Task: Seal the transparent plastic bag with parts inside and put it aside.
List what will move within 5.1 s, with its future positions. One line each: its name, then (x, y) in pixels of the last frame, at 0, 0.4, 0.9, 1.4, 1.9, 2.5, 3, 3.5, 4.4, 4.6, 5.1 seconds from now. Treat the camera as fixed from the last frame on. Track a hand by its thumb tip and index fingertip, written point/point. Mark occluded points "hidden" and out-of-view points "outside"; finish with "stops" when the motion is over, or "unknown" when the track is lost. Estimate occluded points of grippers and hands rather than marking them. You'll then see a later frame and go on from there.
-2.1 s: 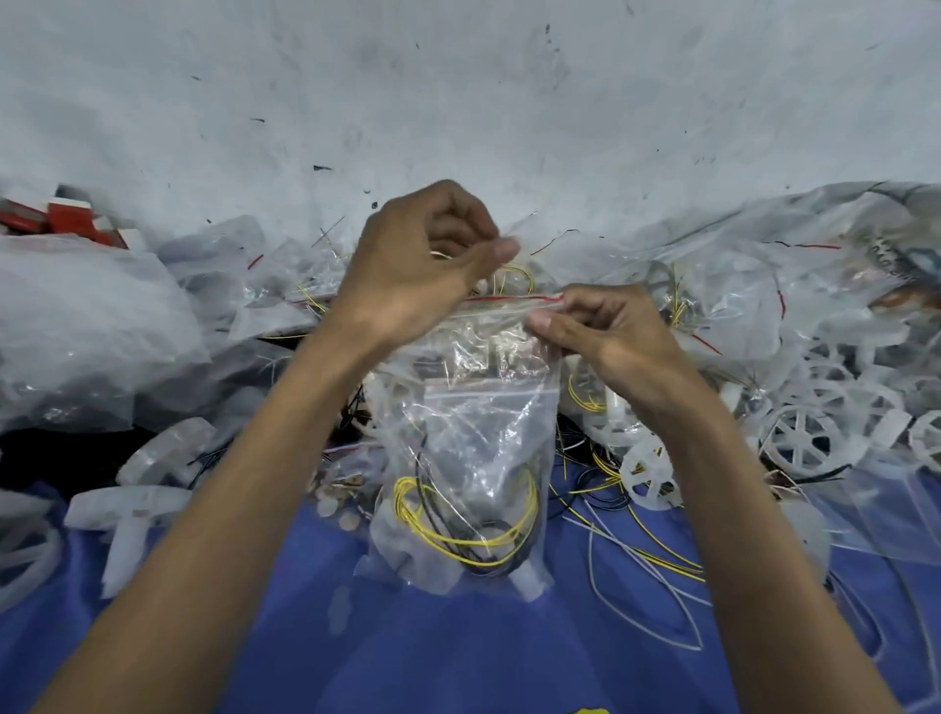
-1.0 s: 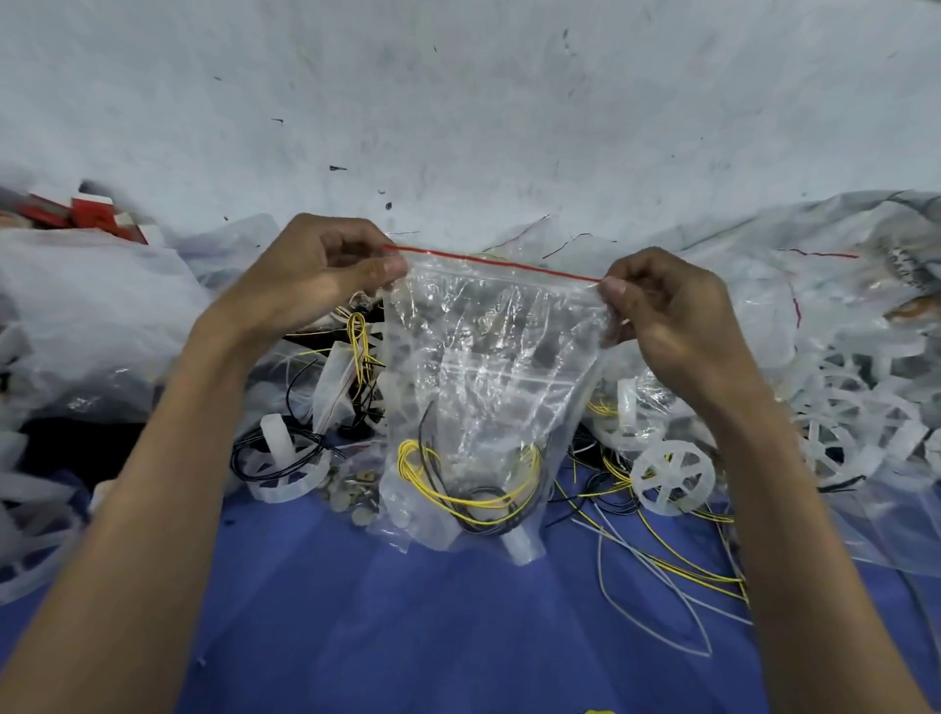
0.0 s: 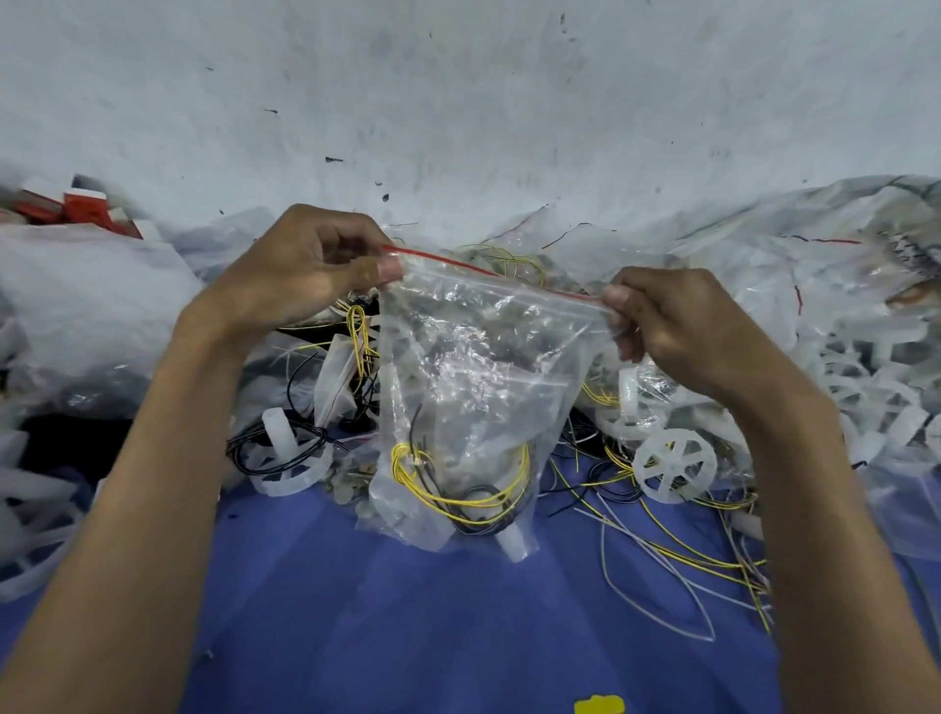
clear zip bag of wheels and coiled cables: (478, 402) (478, 415) (479, 411) (484, 415) (478, 418) (479, 420) (482, 421) (481, 421) (487, 424) stops
left hand: (403, 268)/(410, 271) (395, 274)/(408, 274) (412, 281)/(416, 270) (394, 277)/(401, 269) (386, 276)/(400, 270) (394, 283)/(399, 278) (407, 281)/(412, 285) (427, 286)/(425, 288) (476, 299)/(473, 299) (481, 301)/(480, 299) (496, 317)/(498, 305)
right hand: (599, 289)/(609, 329) (620, 317)/(601, 341) (594, 302)/(582, 298) (600, 290)/(592, 321) (612, 272)/(594, 294) (584, 313)/(586, 334) (573, 309)/(580, 331) (567, 306)/(570, 313) (556, 308)/(553, 311) (547, 311)/(550, 322) (530, 323)/(532, 325)

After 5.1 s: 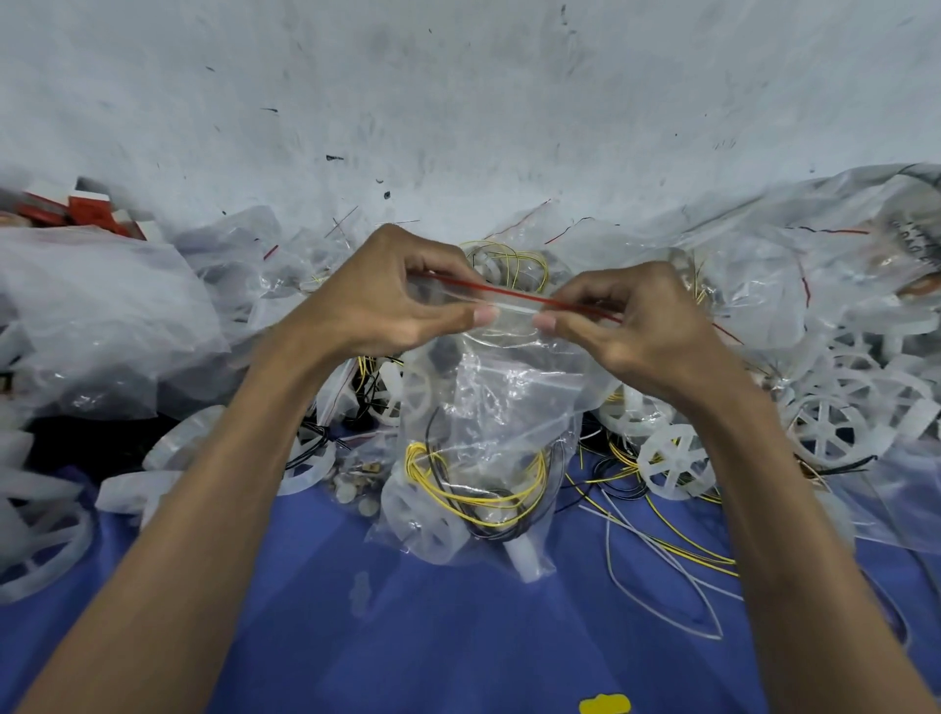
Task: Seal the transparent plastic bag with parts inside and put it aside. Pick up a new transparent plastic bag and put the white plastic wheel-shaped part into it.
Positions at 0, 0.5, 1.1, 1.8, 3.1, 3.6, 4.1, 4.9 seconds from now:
clear zip bag of wheels and coiled cables: (488, 427) (486, 430) (486, 432) (486, 416) (826, 254) (769, 286) stops
large clear zip bag: (103, 302) (103, 302) (103, 302) (103, 302) (103, 302) (154, 295) (209, 288) (422, 448)
left hand: (496, 313)/(499, 301) (513, 313)/(512, 303) (499, 307)/(506, 298) (455, 285)/(455, 262) (223, 335)/(179, 298) unknown
right hand: (531, 319)/(533, 320) (527, 315)/(522, 318) (527, 310)/(522, 308) (566, 312)/(571, 329) (725, 245)/(746, 173) (659, 292)/(716, 266) (696, 282)/(724, 273) (535, 395)/(539, 405)

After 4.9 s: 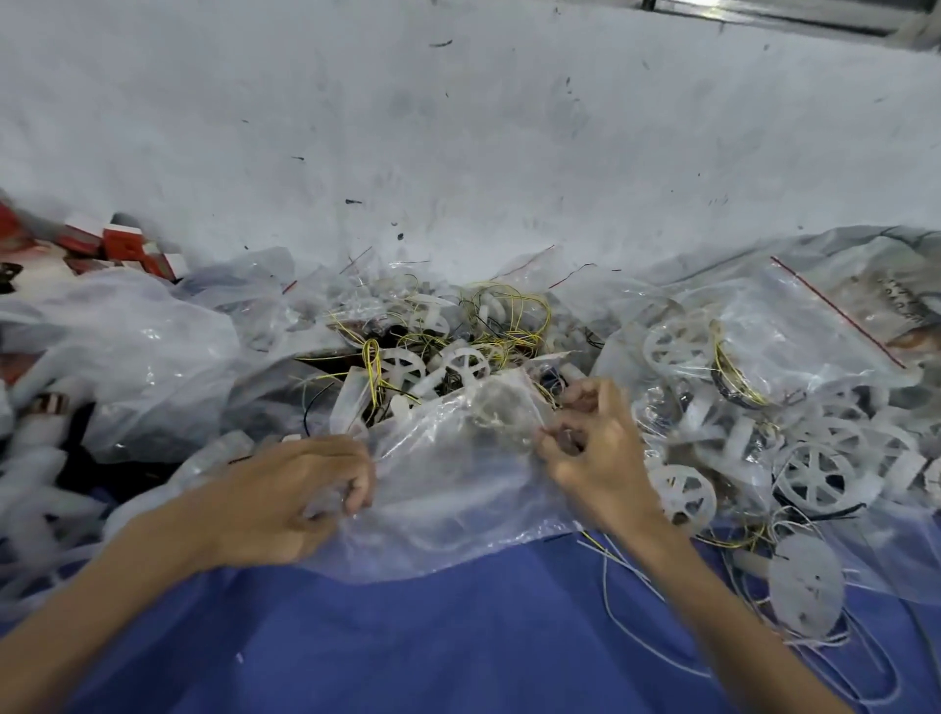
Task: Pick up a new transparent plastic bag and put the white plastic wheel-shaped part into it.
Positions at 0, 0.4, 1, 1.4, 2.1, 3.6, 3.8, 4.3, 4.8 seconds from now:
large clear zip bag: (441, 483) (399, 639) hidden hidden hidden (311, 658) (313, 637) (289, 631) (293, 624)
white plastic wheel with stem: (144, 515) (144, 515) (144, 515) (144, 515) (144, 515) (274, 433) (422, 395) (463, 471) (440, 537)
left hand: (318, 518)/(346, 511) (438, 641)/(456, 502) unknown
right hand: (536, 435)/(540, 444) (501, 582)/(461, 581) unknown

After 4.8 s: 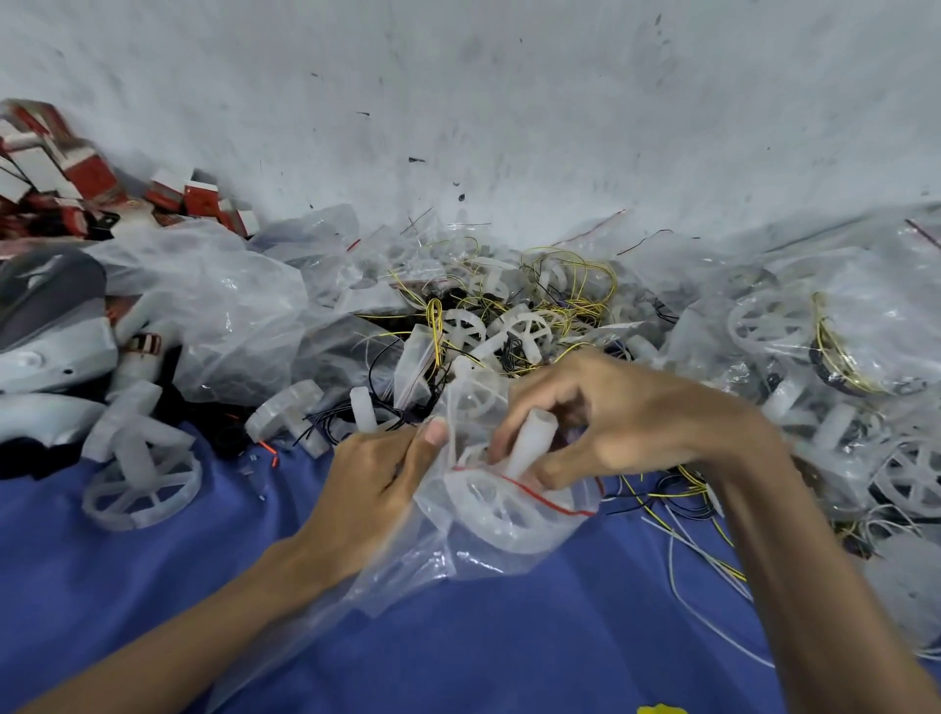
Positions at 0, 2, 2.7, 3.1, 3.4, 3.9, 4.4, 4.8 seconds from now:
large clear zip bag: (419, 545) (376, 548) (378, 551) (363, 556) (366, 560) (358, 560) (374, 553) (370, 526)
white plastic wheel with stem: (510, 493) (257, 544) stops
white plastic wheel with stem: (366, 420) (366, 420) (366, 420) (361, 433) (356, 428) (339, 414) (457, 374) (617, 419)
coiled black cable: (350, 423) (350, 423) (350, 423) (358, 421) (363, 414) (340, 392) (334, 399) (334, 399)
left hand: (441, 417)/(404, 481) (471, 468)/(481, 462) (472, 501)/(484, 495) (465, 521)/(453, 531) (471, 535)/(454, 546) (456, 527)/(425, 540) (474, 499)/(488, 493) (449, 444)/(423, 493)
right hand: (517, 488)/(488, 465) (471, 516)/(446, 514) (367, 415)/(376, 382) (354, 427)/(378, 410) (373, 451)/(402, 415) (340, 434)/(361, 396) (492, 336)/(470, 361) (613, 392)/(587, 394)

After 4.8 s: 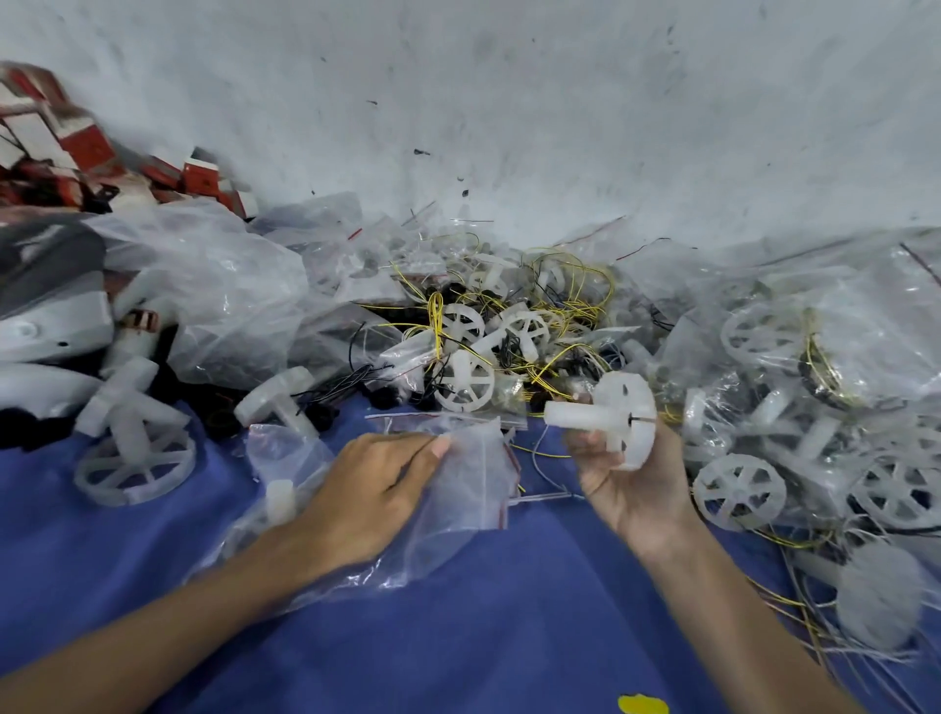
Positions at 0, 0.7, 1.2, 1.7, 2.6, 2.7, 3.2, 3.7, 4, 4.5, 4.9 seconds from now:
large clear zip bag: (368, 512) (361, 501) (360, 498) (355, 497) (335, 482) (339, 459) (335, 507) (391, 505) (389, 497) (375, 492) (358, 498)
white plastic wheel with stem: (269, 523) (269, 523) (269, 523) (269, 523) (269, 523) (274, 525) (302, 539) (289, 520) stops
white plastic wheel with stem: (615, 420) (494, 440) (494, 478) (495, 498) hidden hidden hidden (339, 475) (338, 467) (336, 452) (336, 452)
left hand: (448, 436)/(420, 483) (397, 396)/(442, 414) (399, 400)/(415, 414) (406, 395)/(416, 457) (507, 440)/(521, 430) (506, 460)/(516, 406) (462, 431)/(469, 418) (528, 529)/(540, 511) (530, 505)/(542, 485) (459, 457)/(423, 502) (440, 489)/(392, 514)
right hand: (610, 393)/(585, 394) (502, 405)/(473, 399) (505, 442)/(471, 443) (507, 455)/(472, 460) (414, 466)/(405, 472) (418, 443)/(416, 438) (417, 448)/(388, 451) (495, 497)/(471, 506) (446, 464)/(470, 462) (530, 448)/(519, 441) (478, 454)/(463, 420)

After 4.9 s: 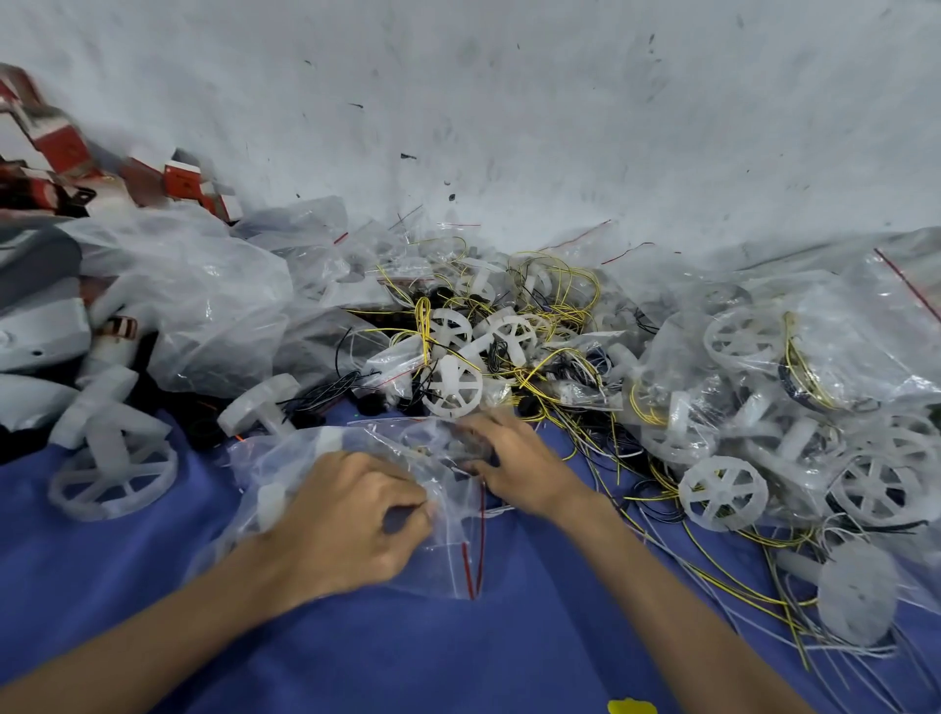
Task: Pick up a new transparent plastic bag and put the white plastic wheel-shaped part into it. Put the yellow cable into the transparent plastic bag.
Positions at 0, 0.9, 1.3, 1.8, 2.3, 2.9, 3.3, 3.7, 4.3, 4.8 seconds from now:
large clear zip bag: (346, 508) (342, 505) (363, 522) (363, 522) (363, 522) (332, 519) (337, 496) (315, 508) (337, 501) (337, 498)
small zip bag of metal hardware: (438, 446) (530, 369) (480, 378) (443, 390) (432, 402) (543, 343) (559, 374) (483, 470) (321, 480) (276, 490)
left hand: (428, 497)/(380, 522) (449, 495)/(435, 503) (477, 481)/(462, 416) (431, 440)/(437, 440) (411, 399)/(436, 438) (495, 541)/(444, 499) (447, 436)/(434, 453) (419, 408)/(415, 416) (445, 437)/(450, 434) (432, 434)/(438, 431)
right hand: (467, 459)/(452, 425) (533, 333)/(550, 306) (472, 326)/(469, 330) (450, 419)/(462, 413) (442, 371)/(440, 370) (517, 375)/(514, 361) (497, 381)/(498, 388) (441, 484)/(415, 483) (390, 496)/(373, 491) (377, 487)/(339, 483)

